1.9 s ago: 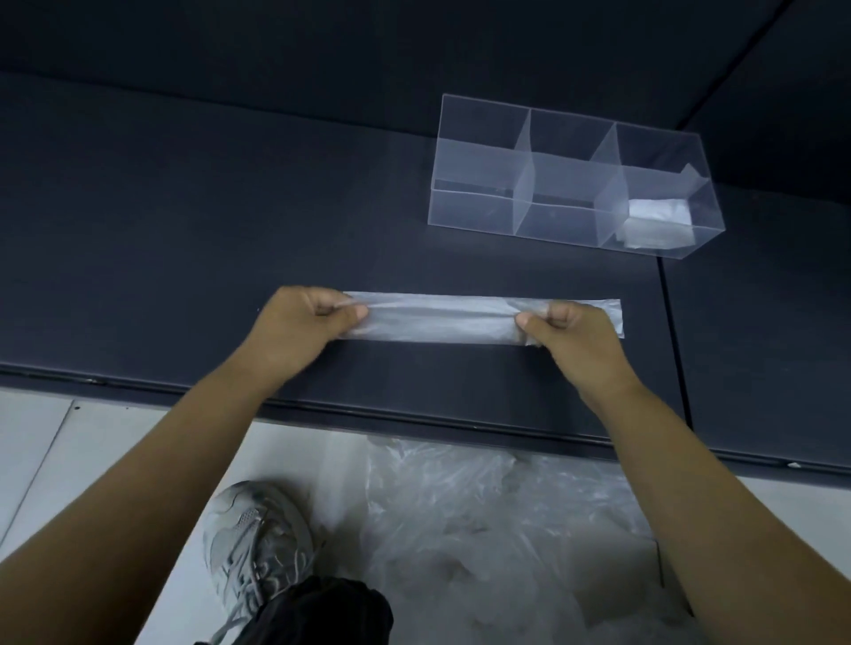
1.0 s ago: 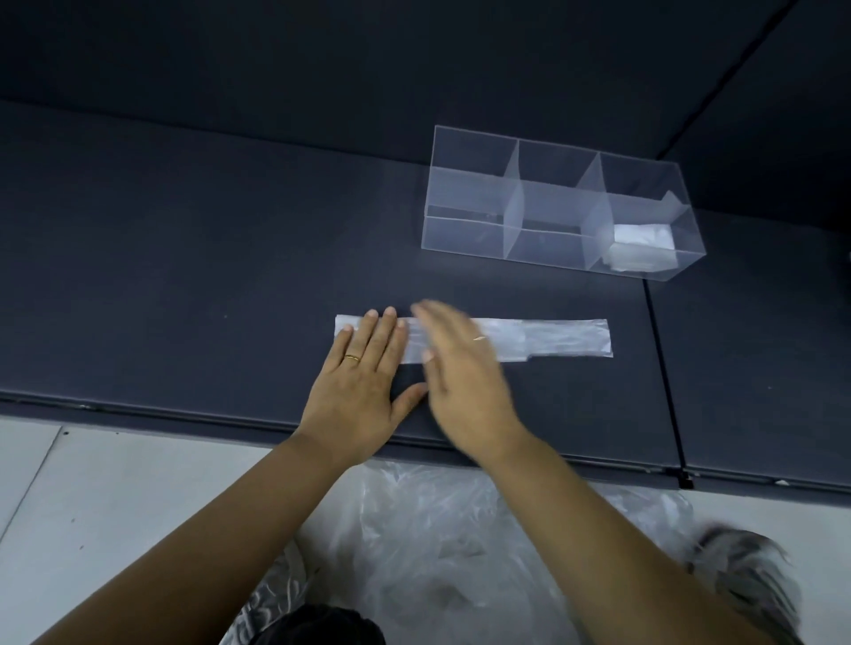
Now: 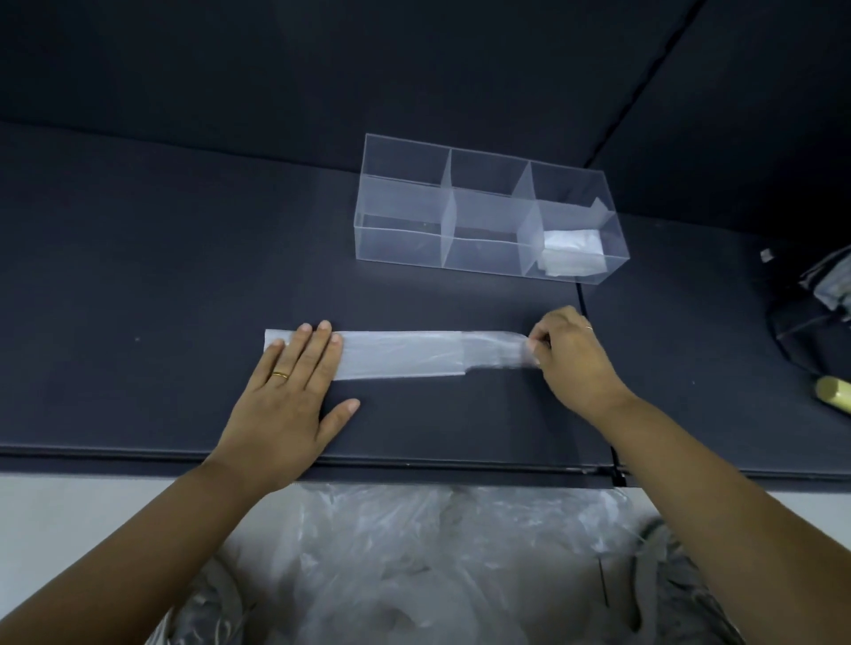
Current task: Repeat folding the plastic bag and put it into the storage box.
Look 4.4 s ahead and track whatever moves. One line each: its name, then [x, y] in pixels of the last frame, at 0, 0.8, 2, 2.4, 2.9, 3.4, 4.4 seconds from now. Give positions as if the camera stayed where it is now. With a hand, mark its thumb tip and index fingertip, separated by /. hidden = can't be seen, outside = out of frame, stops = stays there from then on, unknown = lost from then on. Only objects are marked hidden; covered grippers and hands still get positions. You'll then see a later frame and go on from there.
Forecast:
translucent plastic bag: [412, 354] [373, 378] [359, 363] [352, 348] [349, 354] [357, 350] [522, 274]
left hand: [353, 396]/[332, 341] [459, 383]/[482, 367] [414, 463]/[395, 389] [368, 365]/[367, 396] [289, 317]/[297, 307] [360, 377]/[334, 315] [458, 267]/[458, 269]
right hand: [538, 339]/[534, 348] [498, 376]/[490, 326] [415, 398]/[421, 385] [396, 391]/[384, 331] [377, 357]/[373, 357] [364, 367]/[383, 358] [551, 275]/[555, 275]

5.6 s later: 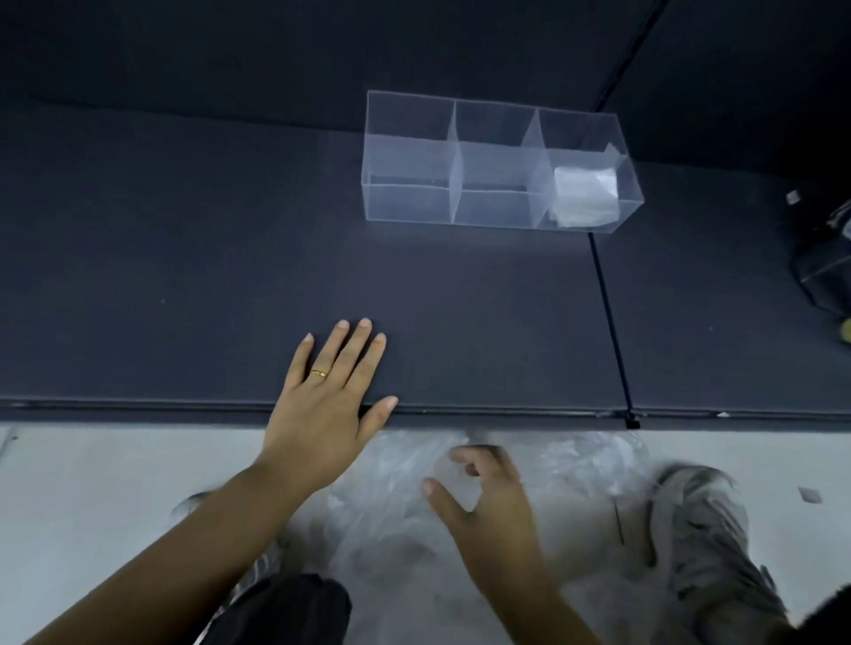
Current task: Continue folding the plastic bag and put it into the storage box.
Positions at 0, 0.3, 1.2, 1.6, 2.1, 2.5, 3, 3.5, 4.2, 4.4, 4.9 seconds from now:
translucent plastic bag: hidden [421, 474] [440, 327] [405, 321] [412, 329] [414, 358] [419, 363] [415, 366] [371, 354] [366, 353] [382, 333]
left hand: [391, 391]/[373, 341] [390, 393]/[374, 333] [322, 295]/[325, 305] [423, 367]/[389, 254] [394, 256]/[429, 285] [337, 246]/[337, 282] [287, 272]/[277, 330] [418, 253]/[416, 264] [286, 265]/[295, 286] [275, 262]/[284, 283] [257, 249]/[271, 266]
right hand: [420, 480]/[441, 455] [420, 452]/[441, 481] [549, 278]/[551, 300] [526, 298]/[518, 298] [421, 335]/[438, 297] [501, 277]/[538, 337] [519, 282]/[511, 315] [447, 254]/[446, 299] [489, 303]/[493, 316] [543, 273]/[516, 304] [569, 256]/[562, 269]

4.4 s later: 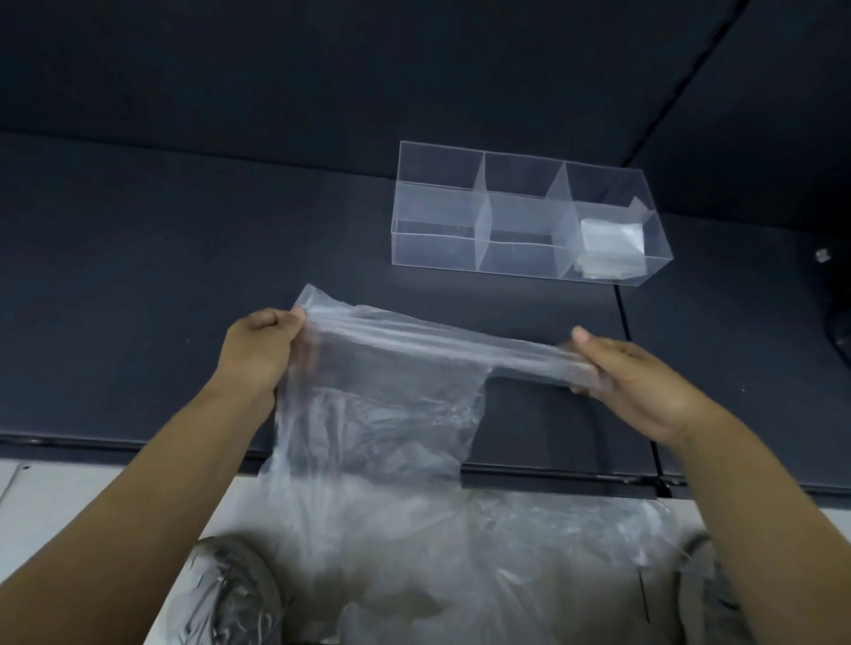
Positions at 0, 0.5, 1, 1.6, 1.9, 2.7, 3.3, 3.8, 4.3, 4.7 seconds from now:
translucent plastic bag: [386, 406] [402, 383] [396, 387] [422, 373] [407, 366] [411, 367] [406, 370] [409, 366] [395, 385] [390, 381]
left hand: [300, 306]/[307, 328] [284, 295]/[296, 311] [314, 417]/[317, 429] [317, 393]/[323, 416] [303, 401]/[299, 432] [279, 446]/[286, 475] [287, 455]/[276, 489] [241, 484]/[261, 484] [284, 457]/[270, 478] [269, 454]/[270, 476]
right hand: [572, 335]/[542, 362] [598, 316]/[590, 329] [479, 470]/[488, 496] [569, 428]/[570, 427] [595, 427]/[598, 408] [302, 341]/[309, 293] [304, 336]/[313, 289] [303, 335]/[312, 287] [540, 379]/[536, 384] [557, 433]/[565, 447]

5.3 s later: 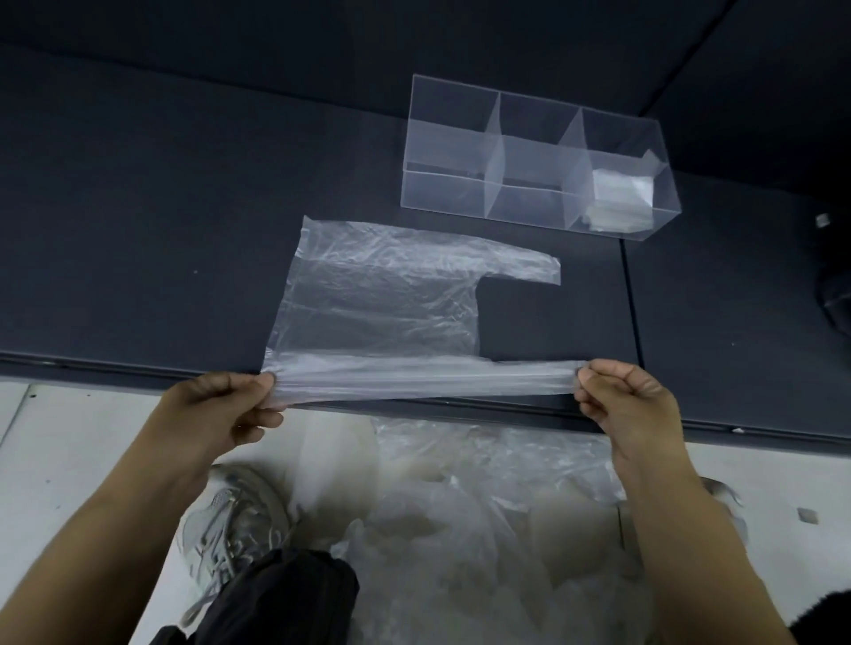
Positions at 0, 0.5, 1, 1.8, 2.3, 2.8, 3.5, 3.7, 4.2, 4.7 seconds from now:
translucent plastic bag: [392, 317] [427, 327] [438, 327] [403, 332] [413, 304] [421, 302] [405, 305] stops
left hand: [268, 376]/[276, 389] [320, 306]/[328, 303] [382, 291]/[365, 237] [335, 392]/[345, 394] [312, 255]/[316, 267] [360, 278]/[357, 260] [368, 323]/[319, 263] [362, 326]/[305, 261] [411, 367]/[399, 294] [396, 346]/[387, 314]
right hand: [580, 374]/[586, 367] [545, 322]/[555, 292] [510, 270]/[543, 238] [473, 409]/[470, 414] [571, 292]/[571, 310] [555, 271]/[562, 295] [431, 304]/[455, 254] [510, 290]/[535, 248] [480, 341]/[479, 343] [462, 356]/[467, 348]

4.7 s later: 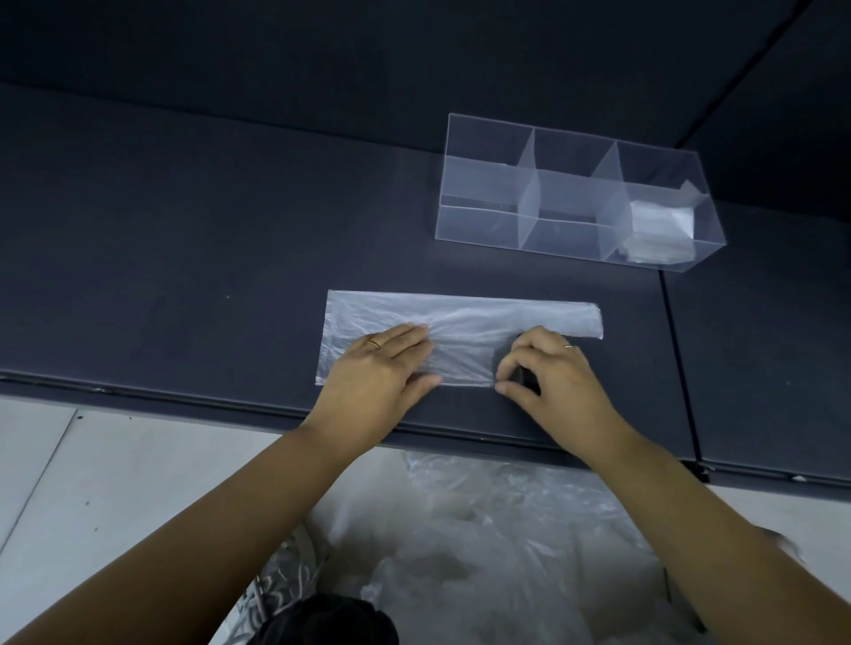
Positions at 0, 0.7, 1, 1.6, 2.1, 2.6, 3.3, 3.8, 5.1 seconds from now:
translucent plastic bag: [445, 338] [449, 332] [442, 328] [460, 335] [466, 334] [476, 336] [511, 386] [465, 350] [442, 350]
left hand: [429, 378]/[421, 346] [399, 357]/[411, 349] [340, 318]/[344, 325] [425, 381]/[393, 314] [429, 384]/[392, 323] [428, 387]/[391, 328] [596, 443]/[613, 394] [465, 330]/[492, 327] [441, 361]/[434, 387]
right hand: [496, 390]/[502, 382] [485, 355]/[480, 349] [504, 320]/[505, 328] [515, 315]/[526, 283] [524, 342]/[537, 289] [578, 311]/[582, 314] [625, 404]/[619, 417] [498, 399]/[496, 391] [490, 389]/[477, 331]

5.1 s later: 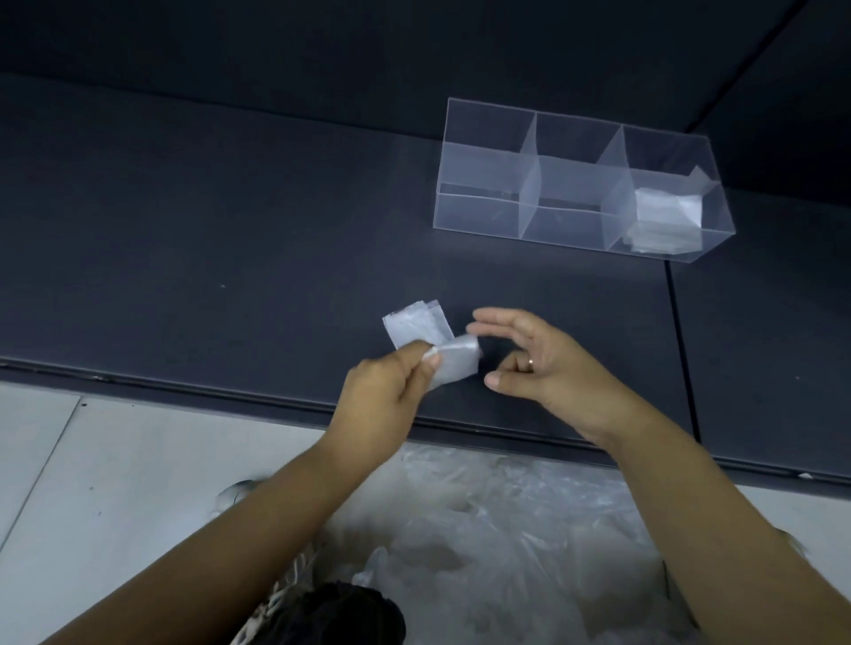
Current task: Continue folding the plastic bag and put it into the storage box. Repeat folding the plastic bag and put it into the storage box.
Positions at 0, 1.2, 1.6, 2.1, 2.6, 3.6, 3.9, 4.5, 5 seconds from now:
translucent plastic bag: [432, 340] [427, 340] [421, 348] [591, 267] [658, 223] [685, 211] stops
translucent plastic bag: hidden hidden hidden hidden hidden [474, 532] [491, 370] [506, 352] [484, 318]
left hand: [434, 352]/[428, 378] [435, 372]/[409, 297] [443, 380]/[399, 302] [546, 244]/[551, 237] [530, 275]/[517, 210] [446, 401]/[431, 341] [435, 324]/[462, 323] [384, 268]/[369, 252] [476, 294]/[473, 301]
right hand: [484, 381]/[472, 322] [457, 347]/[454, 342] [431, 351]/[437, 348] [619, 264]/[615, 273] [672, 222]/[697, 209] [479, 472]/[517, 507] [546, 289]/[544, 322] [607, 246]/[606, 292] [540, 312]/[532, 267]

